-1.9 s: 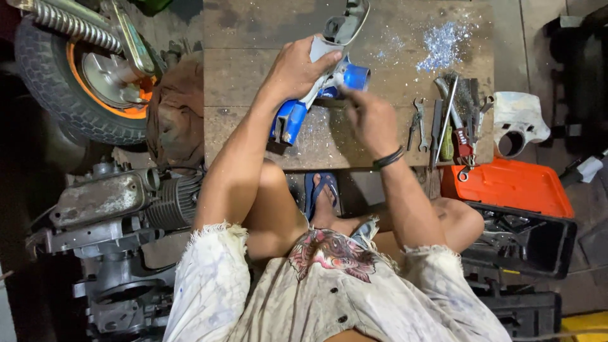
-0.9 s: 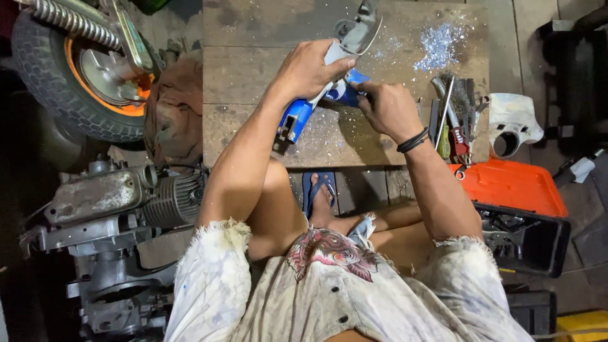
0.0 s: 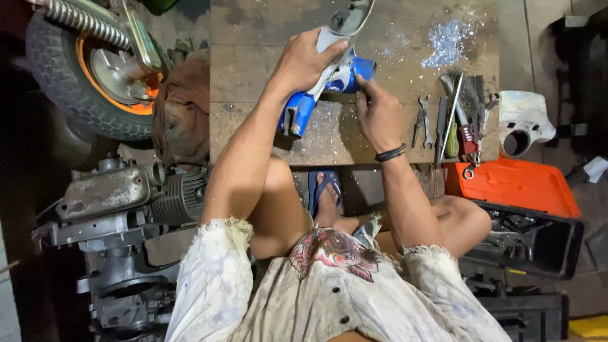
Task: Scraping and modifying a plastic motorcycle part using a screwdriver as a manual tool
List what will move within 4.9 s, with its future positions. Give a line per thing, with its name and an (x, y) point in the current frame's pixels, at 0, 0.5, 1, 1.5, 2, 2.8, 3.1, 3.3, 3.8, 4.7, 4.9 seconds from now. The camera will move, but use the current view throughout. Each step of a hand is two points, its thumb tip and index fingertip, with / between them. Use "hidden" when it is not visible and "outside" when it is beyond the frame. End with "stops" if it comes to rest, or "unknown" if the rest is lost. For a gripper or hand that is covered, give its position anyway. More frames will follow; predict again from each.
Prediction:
blue and grey plastic handlebar cover: (331, 66) (327, 64) (326, 63) (321, 61) stops
left hand: (345, 42)/(339, 45) (340, 36)/(329, 46) (338, 35)/(322, 47) (328, 34)/(320, 39) (325, 34)/(313, 46) (324, 33)/(313, 45) (326, 33)/(315, 47) (328, 32)/(313, 49) (328, 32)/(314, 48) (330, 30)/(321, 43) (328, 28)/(318, 41)
right hand: (362, 94)/(357, 77) (354, 92)/(349, 81) (359, 98)/(353, 82) (345, 95)/(341, 76) (335, 95)/(330, 80) (342, 85)/(337, 70) (340, 92)/(333, 75) (344, 85)/(340, 72) (347, 88)/(341, 77) (348, 81)/(343, 71) (354, 87)/(348, 76)

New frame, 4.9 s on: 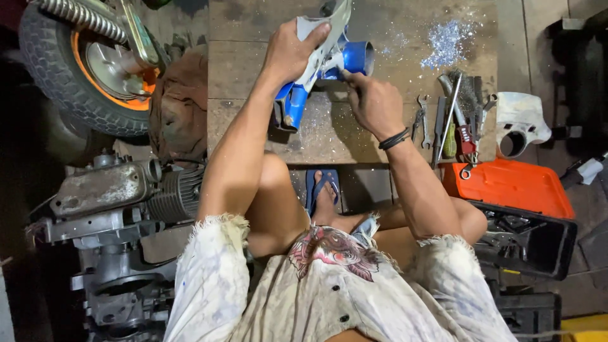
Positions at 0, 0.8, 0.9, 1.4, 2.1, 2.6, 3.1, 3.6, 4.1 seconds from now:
blue and grey plastic handlebar cover: (317, 57) (314, 57) (313, 56) (312, 55) (310, 57) (317, 57) (334, 60) (333, 58) (327, 56)
black-handled screwdriver: hidden (341, 79) (343, 81) (344, 83) (345, 84) (369, 85) (383, 110) (383, 112) (366, 119)
left hand: (327, 27)/(316, 40) (320, 28)/(314, 37) (320, 26)/(313, 37) (320, 28)/(318, 32) (317, 30)/(297, 48) (323, 28)/(315, 43) outside (307, 49)/outside (330, 18)/(325, 8)
right hand: (352, 86)/(346, 76) (342, 82)/(341, 66) (342, 80)/(337, 64) (333, 87)/(326, 74) (346, 91)/(344, 71) (357, 70)/(362, 64) (375, 82)/(376, 93) (374, 80)/(377, 96) (357, 88)/(360, 102)

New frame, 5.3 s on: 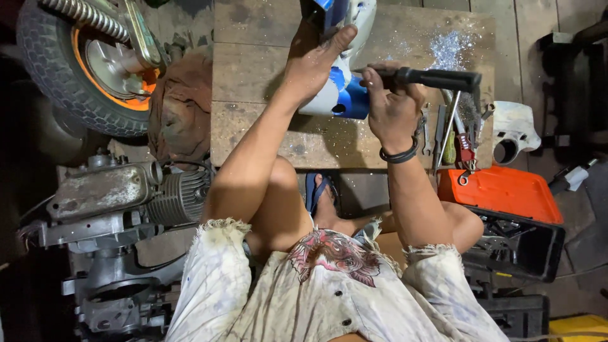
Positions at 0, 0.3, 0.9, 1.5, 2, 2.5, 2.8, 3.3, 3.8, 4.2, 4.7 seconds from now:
black-handled screwdriver: (418, 76) (404, 77) (410, 90) (398, 82) (400, 69) (401, 69) (405, 79) (412, 77) (410, 75) (411, 75) (405, 78)
left hand: (351, 31)/(345, 17) (353, 36)/(355, 27) (358, 39)/(344, 4) (358, 38)/(352, 19) (357, 38)/(347, 19) (357, 38)/(355, 31) (356, 37)/(347, 19) (355, 36)/(346, 15) (354, 33)/(347, 16) (356, 35)/(349, 15) (356, 36)/(353, 23)
right hand: (371, 71)/(371, 70) (360, 71)/(367, 70) (368, 76)/(372, 72) (354, 77)/(360, 75) (355, 73)/(359, 76) (356, 72)/(362, 73) (361, 72)/(367, 71) (368, 73)/(370, 73) (369, 74)/(369, 74) (372, 69)/(372, 71) (364, 73)/(360, 72)

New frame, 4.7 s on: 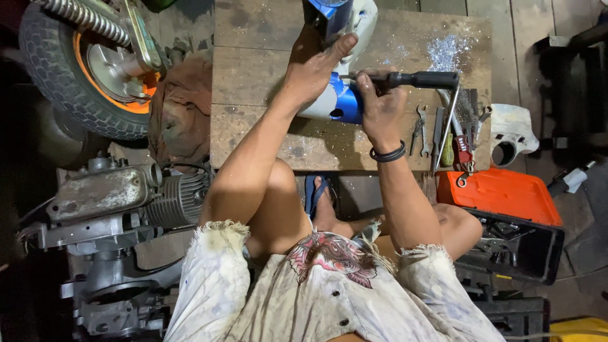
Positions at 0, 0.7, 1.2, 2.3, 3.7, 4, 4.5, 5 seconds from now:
black-handled screwdriver: (403, 79) (399, 87) (393, 93) (405, 85) (398, 79) (408, 83) (403, 85) (412, 86)
left hand: (354, 37)/(351, 25) (352, 39)/(343, 14) (360, 37)/(356, 7) (356, 36)/(346, 16) (359, 38)/(354, 28) (357, 39)/(351, 26) (356, 39)/(352, 32) (355, 40)/(354, 32)

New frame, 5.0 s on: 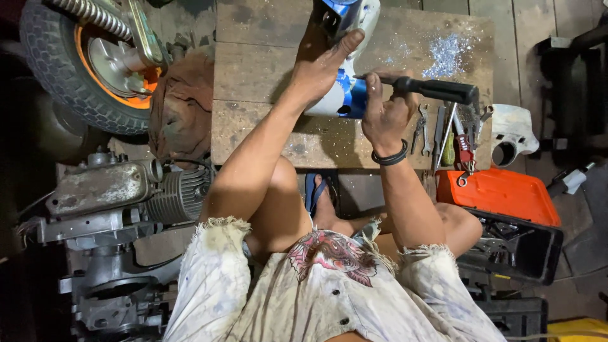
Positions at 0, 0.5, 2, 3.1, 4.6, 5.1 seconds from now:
blue and grey plastic handlebar cover: (348, 62) (348, 59) (343, 56) (342, 56) (342, 58) (333, 55)
black-handled screwdriver: (416, 85) (405, 92) (389, 89) (391, 83) (390, 79) (399, 89)
left hand: (360, 38)/(358, 30) (359, 35)/(358, 28) (351, 28)/(351, 25) (348, 29)/(351, 24) (346, 30)/(346, 22) (301, 33)/outside
right hand: (374, 74)/(374, 73) (366, 76)/(369, 76) (351, 78)/(355, 81) (351, 72)/(356, 77) (346, 72)/(353, 81) (363, 71)/(364, 73)

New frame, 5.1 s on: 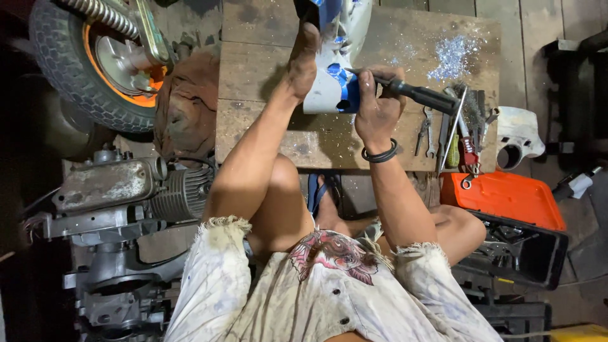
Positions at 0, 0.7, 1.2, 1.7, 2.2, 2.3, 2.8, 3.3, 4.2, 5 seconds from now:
blue and grey plastic handlebar cover: (336, 54) (340, 60) (344, 64) stops
black-handled screwdriver: (403, 88) (396, 97) (403, 96) (403, 97) (392, 103) (401, 97) (409, 92) (393, 111) (397, 101) (405, 73)
left hand: (305, 32)/outside (349, 31)/(353, 32) (359, 38)/(362, 36) (359, 38)/(363, 38) (359, 37)/(362, 59) (361, 39)/(361, 34) (361, 44)/(359, 41) (359, 37)/(349, 12) (361, 37)/(360, 31) (362, 39)/(324, 8)
right hand: (367, 70)/(368, 72) (356, 85)/(362, 91) (360, 85)/(366, 90) (364, 85)/(369, 91) (357, 82)/(360, 83) (363, 82)/(369, 87) (368, 81)/(374, 91) (354, 92)/(360, 91) (359, 83)/(367, 84) (363, 67)/(373, 68)

